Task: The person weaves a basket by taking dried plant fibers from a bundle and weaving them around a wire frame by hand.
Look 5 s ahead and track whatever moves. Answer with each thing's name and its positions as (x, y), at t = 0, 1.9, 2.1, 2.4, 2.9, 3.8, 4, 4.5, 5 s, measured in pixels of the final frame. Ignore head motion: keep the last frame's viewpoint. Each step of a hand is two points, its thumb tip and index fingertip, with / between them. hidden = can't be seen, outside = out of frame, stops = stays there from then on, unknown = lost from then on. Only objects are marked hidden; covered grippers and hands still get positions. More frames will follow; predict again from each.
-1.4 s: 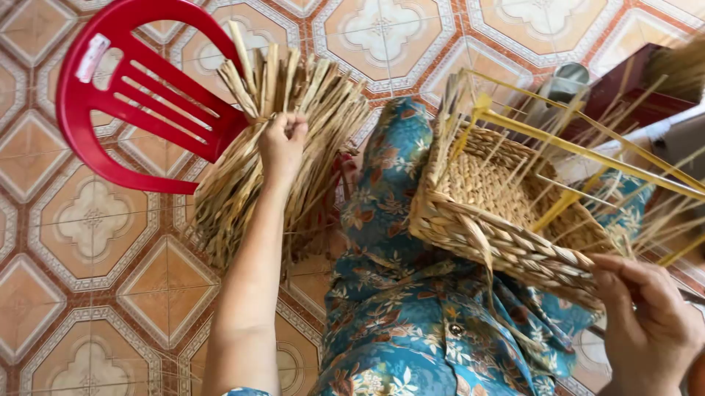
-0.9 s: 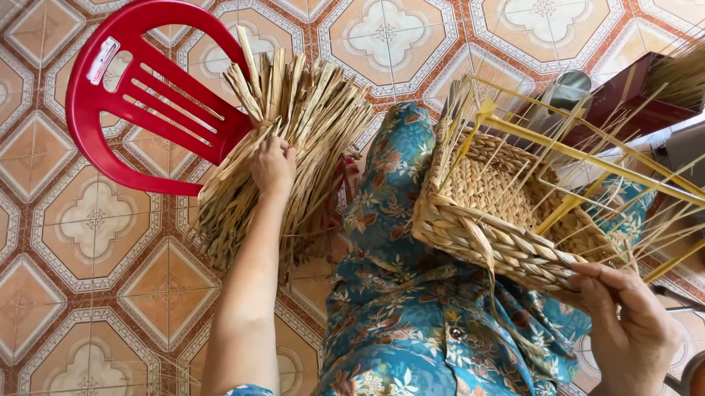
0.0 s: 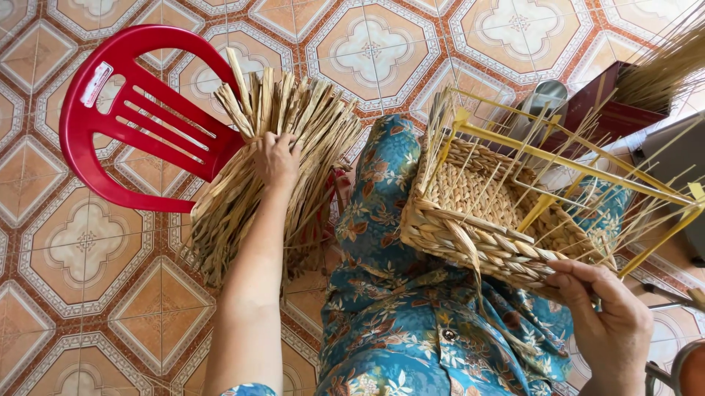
woven basket on yellow wire frame: (515, 209) (541, 200) (542, 206) (541, 204) (539, 205) (531, 206) (532, 211) (533, 208) (538, 208)
long dried plant fiber strip: hidden hidden hidden (622, 301) (613, 312) (624, 227) (619, 252) (509, 305) (515, 297)
left hand: (299, 148)/(292, 141) (458, 221)/(460, 202) (469, 222)/(477, 207) (459, 228)/(463, 218) (464, 232)/(473, 213) (480, 227)/(471, 220) (474, 229)/(474, 219) (485, 226)/(487, 222) (474, 214)/(471, 196)

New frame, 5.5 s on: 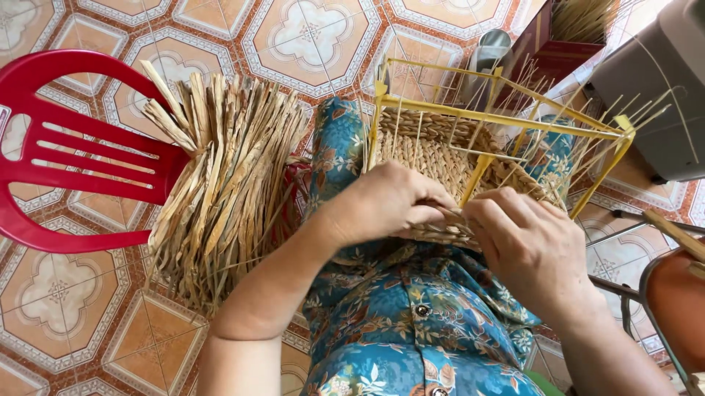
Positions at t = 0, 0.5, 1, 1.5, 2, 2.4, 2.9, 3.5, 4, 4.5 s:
long dried plant fiber strip: (483, 248) (500, 235) (499, 221) (475, 219) (492, 239) (408, 135) (488, 139) (581, 231) (575, 225) (596, 171)
left hand: (443, 218)/(449, 206) (424, 203)/(435, 193) (439, 196)/(451, 190) (426, 185)/(424, 172) (456, 206)/(453, 188) (447, 210)/(436, 205) (455, 195)/(455, 193) (424, 173)/(427, 156) (463, 212)/(487, 200) (466, 210)/(479, 200)
right hand: (469, 224)/(470, 212) (462, 201)/(464, 172) (479, 228)/(482, 201) (476, 228)/(483, 219) (492, 219)/(499, 210) (468, 203)/(459, 185) (512, 165)/(503, 155) (610, 250)/(607, 237) (573, 265)/(588, 255) (503, 200)/(499, 179)

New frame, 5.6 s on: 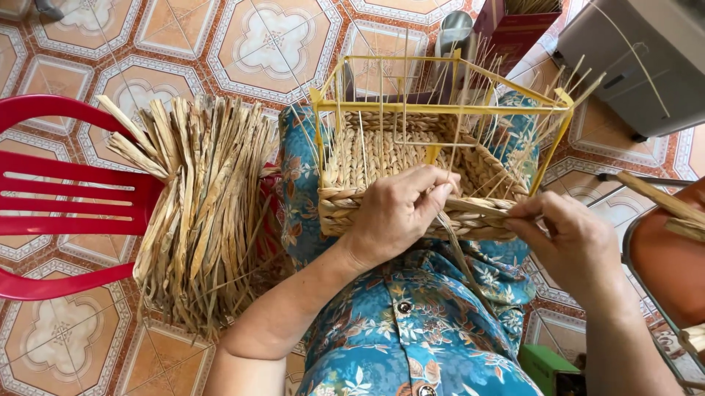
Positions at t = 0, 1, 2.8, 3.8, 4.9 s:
woven basket on yellow wire frame: (426, 163) (423, 170) (447, 153) (428, 157) (424, 155)
long dried plant fiber strip: (485, 207) (467, 202) (542, 190) (538, 207) (571, 204)
left hand: (451, 187)/(453, 184) (446, 196)/(445, 195) (200, 173)/(205, 175) (462, 213)/(467, 188) (458, 215)/(462, 206)
right hand: (510, 223)/(517, 207) (478, 197)/(478, 186) (619, 209)/(609, 209) (671, 276)/(685, 245) (468, 206)/(473, 193)

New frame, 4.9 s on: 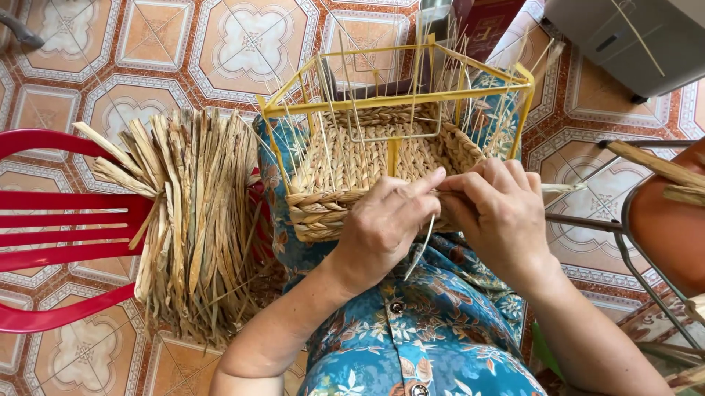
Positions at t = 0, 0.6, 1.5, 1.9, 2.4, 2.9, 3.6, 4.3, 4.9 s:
long dried plant fiber strip: (545, 188) (520, 194) hidden hidden hidden hidden hidden hidden hidden
long pale dried fiber strip: (419, 251) hidden hidden hidden (551, 197) (572, 189) (550, 143) (510, 207) (488, 225)
left hand: (431, 210)/(432, 202) (451, 204)/(445, 183) (437, 206)/(448, 194) (453, 191)/(449, 186) (457, 173)/(455, 172) (471, 188)/(464, 178) (464, 199)/(470, 186) (490, 202)/(497, 181) (487, 194)/(486, 155)
right hand: (444, 199)/(447, 185) (492, 219)/(492, 206) (465, 185)/(473, 177) (536, 208)/(521, 203) (525, 197)/(528, 184) (501, 237)/(499, 191) (500, 180)/(501, 177) (511, 216)/(542, 180) (495, 249)/(506, 237)

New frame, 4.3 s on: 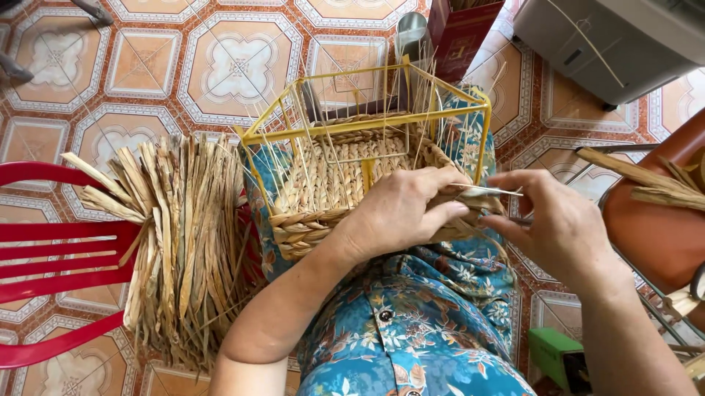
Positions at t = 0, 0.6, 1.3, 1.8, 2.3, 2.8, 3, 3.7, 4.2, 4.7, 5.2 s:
long pale dried fiber strip: (485, 209) (465, 227) (479, 153) (554, 231) (532, 243) (459, 133) (533, 183) (446, 303) (437, 297) (364, 282) (337, 236)
left hand: (465, 205)/(470, 185) (460, 198)/(456, 161) (474, 212)/(458, 204) (466, 189)/(458, 180) (465, 188)/(457, 184) (387, 122)/(402, 112) (415, 175)/(422, 162) (470, 193)/(472, 186) (466, 188)/(471, 186) (454, 197)/(464, 169) (462, 160)/(452, 149)
right hand: (488, 218)/(514, 181) (477, 250)/(486, 238) (466, 181)/(469, 158) (482, 167)/(476, 130) (459, 153)/(456, 145) (511, 168)/(504, 162) (632, 173)/(611, 172) (470, 233)/(493, 196) (496, 190)/(489, 174) (477, 171)/(482, 158) (478, 186)/(491, 143)

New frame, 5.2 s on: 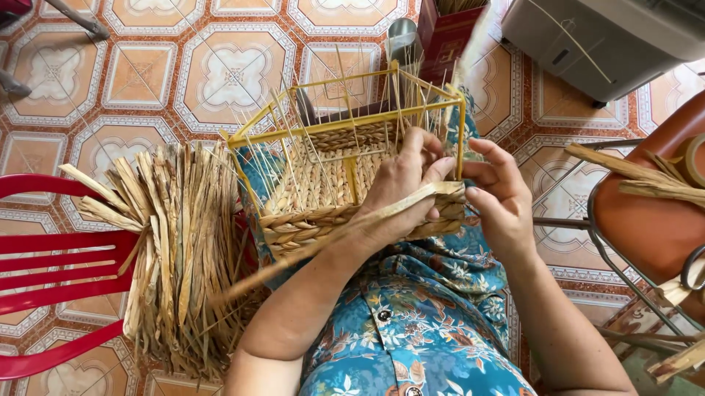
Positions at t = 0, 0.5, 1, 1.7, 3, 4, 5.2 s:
long pale dried fiber strip: (331, 242) (358, 281) (365, 272) (355, 213) (337, 144) (301, 217) (299, 232)
left hand: (449, 164)/(439, 154) (427, 199)/(411, 163) (305, 253)/(322, 270) (367, 195)/(385, 219) (443, 171)/(439, 163) (425, 210)/(415, 197) (421, 227)/(421, 205)
right hand: (467, 189)/(477, 147) (458, 201)/(469, 169) (465, 200)/(448, 163) (457, 197)/(442, 175) (454, 180)/(449, 172) (458, 180)/(454, 163) (415, 187)/(412, 174)

